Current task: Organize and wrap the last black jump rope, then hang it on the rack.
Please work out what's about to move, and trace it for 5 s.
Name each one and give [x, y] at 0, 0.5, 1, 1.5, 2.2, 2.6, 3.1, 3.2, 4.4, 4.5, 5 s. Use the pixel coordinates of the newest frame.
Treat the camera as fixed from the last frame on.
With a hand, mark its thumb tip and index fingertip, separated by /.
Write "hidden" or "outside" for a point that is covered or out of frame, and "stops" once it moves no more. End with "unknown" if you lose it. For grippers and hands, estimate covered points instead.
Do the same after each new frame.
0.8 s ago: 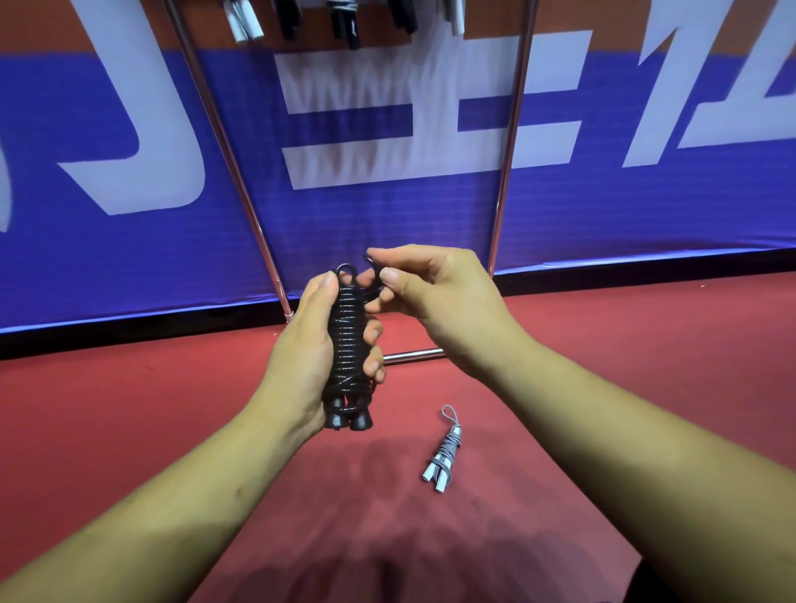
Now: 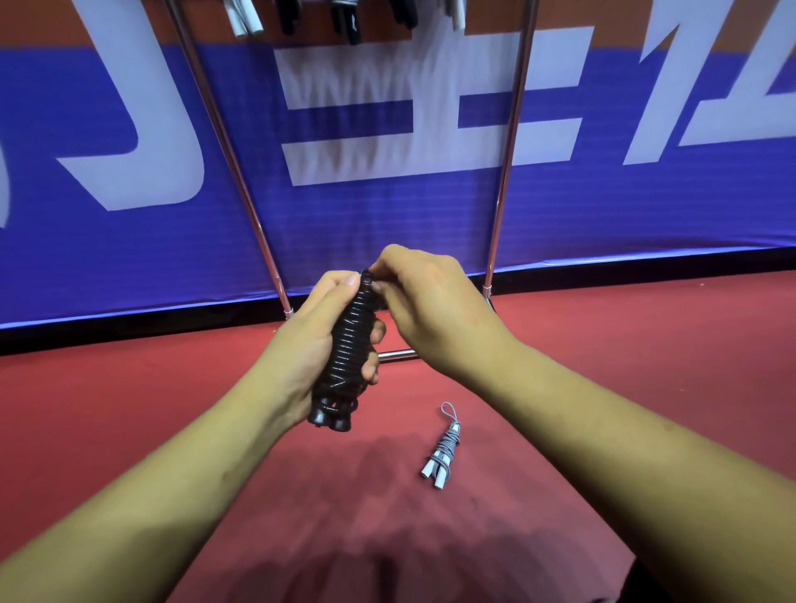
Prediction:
black jump rope: [348, 351] [349, 357] [354, 367] [372, 314] [454, 146] outside outside outside hidden hidden hidden
left hand: [359, 272]/[371, 288] [358, 279]/[386, 300] [377, 295]/[393, 332] [408, 316]/[391, 290] [460, 158]/[461, 142] outside outside outside [457, 245]/[458, 249] [443, 299]/[445, 302] [425, 428]/[432, 425]
right hand: [378, 279]/[373, 276] [367, 285]/[379, 293] [393, 281]/[391, 295] [407, 220]/[404, 231] outside outside outside outside [507, 211]/[517, 208] [494, 275]/[495, 276] [448, 424]/[450, 433]

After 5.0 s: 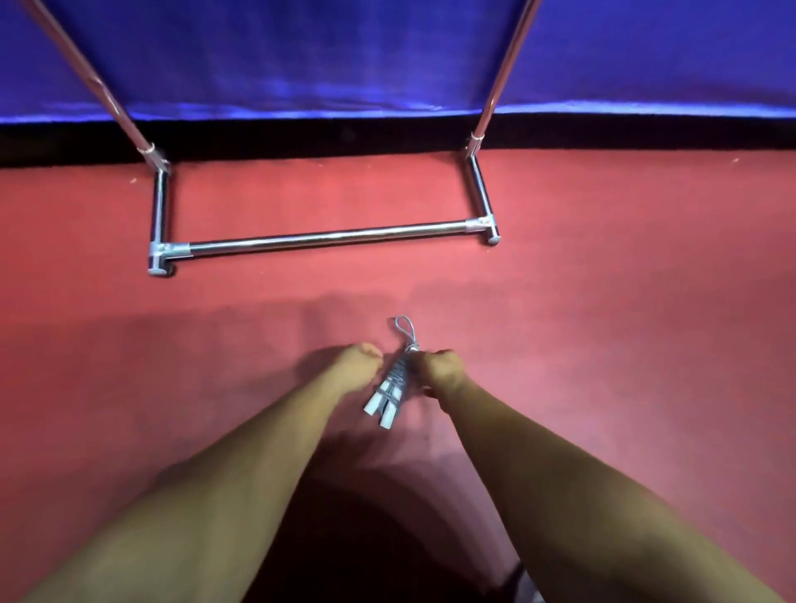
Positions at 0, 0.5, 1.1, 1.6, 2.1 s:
gray jump rope with white handles: [394, 383] [400, 331] hidden hidden hidden
left hand: [374, 363]/[383, 365] [388, 333]/[392, 317] unknown
right hand: [406, 355]/[408, 368] [411, 311]/[406, 309] unknown

